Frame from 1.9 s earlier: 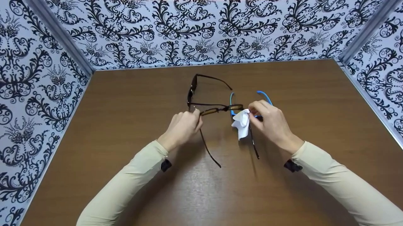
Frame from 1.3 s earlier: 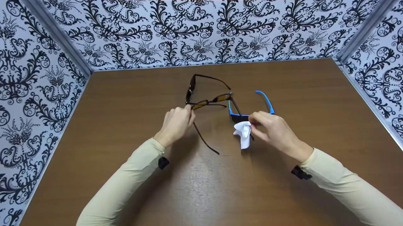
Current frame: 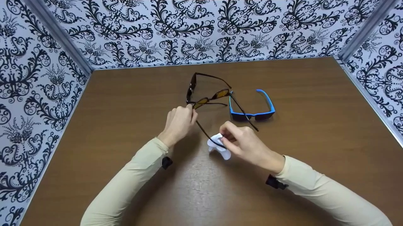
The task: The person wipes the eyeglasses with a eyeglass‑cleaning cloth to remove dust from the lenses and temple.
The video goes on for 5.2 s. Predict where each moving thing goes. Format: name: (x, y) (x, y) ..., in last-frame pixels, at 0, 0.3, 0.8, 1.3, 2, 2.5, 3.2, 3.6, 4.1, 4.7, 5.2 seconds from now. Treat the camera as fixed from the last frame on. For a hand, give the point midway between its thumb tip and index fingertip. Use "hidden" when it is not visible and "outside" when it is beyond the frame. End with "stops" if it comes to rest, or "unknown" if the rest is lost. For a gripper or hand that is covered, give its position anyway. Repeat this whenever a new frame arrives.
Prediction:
amber-lens sunglasses: (211, 99) (218, 101) (224, 104) (223, 105) (203, 98) (206, 99) (215, 108) (222, 116) (217, 113) (190, 110) (162, 101)
white cleaning cloth: (218, 146) (212, 141) (208, 132) (210, 138) (227, 154) (220, 151) (214, 150) (210, 148) (216, 160) (239, 151) (244, 149)
left hand: (193, 114) (198, 116) (204, 120) (202, 120) (186, 113) (189, 114) (198, 125) (202, 131) (197, 127) (172, 124) (144, 112)
right hand: (222, 139) (218, 133) (217, 123) (218, 129) (233, 145) (223, 145) (212, 136) (211, 134) (216, 148) (238, 143) (245, 139)

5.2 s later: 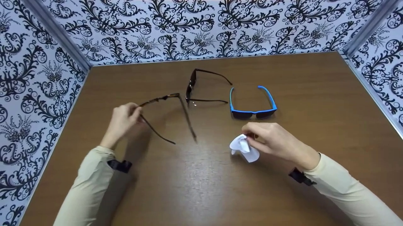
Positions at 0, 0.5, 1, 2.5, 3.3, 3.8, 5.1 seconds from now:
amber-lens sunglasses: (161, 99) (137, 76) (152, 87) (153, 103) stops
black dark-lens sunglasses: (191, 85) (191, 85) (191, 85) (191, 85) (192, 85) (190, 90) (190, 94)
white cleaning cloth: (244, 148) (247, 145) (247, 145) (253, 143) (260, 144) stops
left hand: (142, 110) (120, 92) (131, 99) (162, 93) (192, 88) (191, 91) (169, 87)
right hand: (246, 138) (250, 136) (250, 136) (258, 132) (267, 134) stops

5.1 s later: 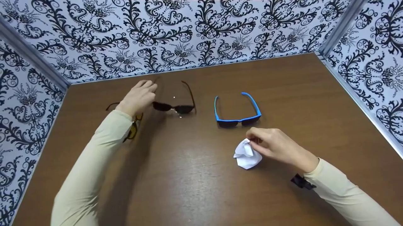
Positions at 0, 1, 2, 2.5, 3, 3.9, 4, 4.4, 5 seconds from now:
black dark-lens sunglasses: (173, 108) (204, 98) (219, 105) (222, 113) (223, 123) (223, 121) (222, 120) (218, 122) (217, 128)
white cleaning cloth: (247, 154) (232, 124) (216, 126) (209, 134) (227, 134) (218, 139) (219, 143) (235, 143) (239, 125)
left hand: (151, 102) (190, 118) (207, 129) (207, 135) (207, 142) (208, 140) (207, 139) (201, 141) (199, 147)
right hand: (251, 143) (235, 111) (217, 125) (212, 134) (216, 128) (212, 137) (212, 139) (232, 128) (234, 114)

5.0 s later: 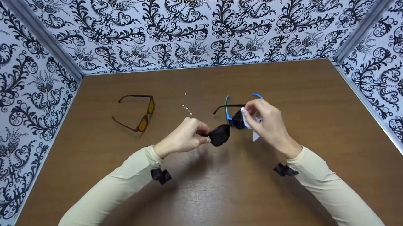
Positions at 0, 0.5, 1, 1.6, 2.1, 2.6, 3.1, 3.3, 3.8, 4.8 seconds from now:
black dark-lens sunglasses: (230, 125) (227, 123) (229, 123) (230, 128) (224, 128) (225, 130) (217, 111) (212, 105) (200, 103) (217, 117)
white cleaning cloth: (251, 124) (253, 133) (243, 130) (251, 123) (251, 140) (239, 131) (246, 145) (244, 146) (234, 149) (218, 137)
left hand: (210, 143) (208, 141) (210, 142) (211, 145) (205, 145) (206, 146) (200, 132) (197, 125) (184, 121) (199, 133)
right hand: (247, 113) (249, 119) (238, 127) (245, 117) (247, 124) (233, 128) (240, 132) (239, 133) (229, 136) (215, 121)

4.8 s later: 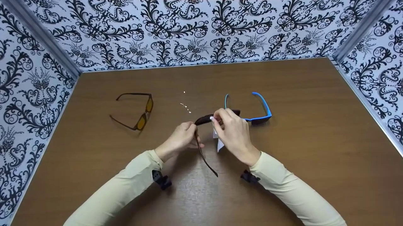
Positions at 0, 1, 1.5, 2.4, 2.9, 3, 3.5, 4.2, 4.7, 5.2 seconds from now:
black dark-lens sunglasses: (217, 116) (220, 119) (220, 117) (222, 120) stops
white cleaning cloth: (218, 136) (220, 142) (203, 128) (209, 131) (207, 127) (207, 128) (216, 134) (221, 140) (232, 135) (240, 131)
left hand: (198, 132) (202, 138) (204, 137) (206, 139) stops
right hand: (215, 120) (214, 123) (206, 129) (211, 131) (210, 127) (210, 129) (213, 125) (216, 127) (226, 118) (236, 113)

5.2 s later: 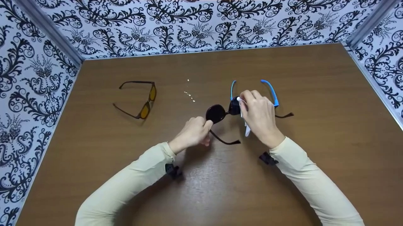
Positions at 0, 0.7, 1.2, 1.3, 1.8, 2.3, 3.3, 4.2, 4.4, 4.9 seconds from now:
black dark-lens sunglasses: (227, 111) (227, 109) (227, 109) (227, 109) (227, 109) (227, 109) (228, 110) (205, 98) (206, 98) (219, 104)
white cleaning cloth: (246, 121) (244, 125) (243, 123) (244, 124) (243, 122) (244, 124) (244, 125) (280, 113) (272, 118) (255, 119)
left hand: (210, 130) (211, 129) (211, 128) (211, 128) (210, 128) (211, 129) (211, 129) (191, 118) (191, 118) (197, 122)
right hand: (241, 102) (246, 101) (239, 111) (241, 109) (238, 102) (245, 107) (244, 103) (287, 94) (280, 101) (260, 102)

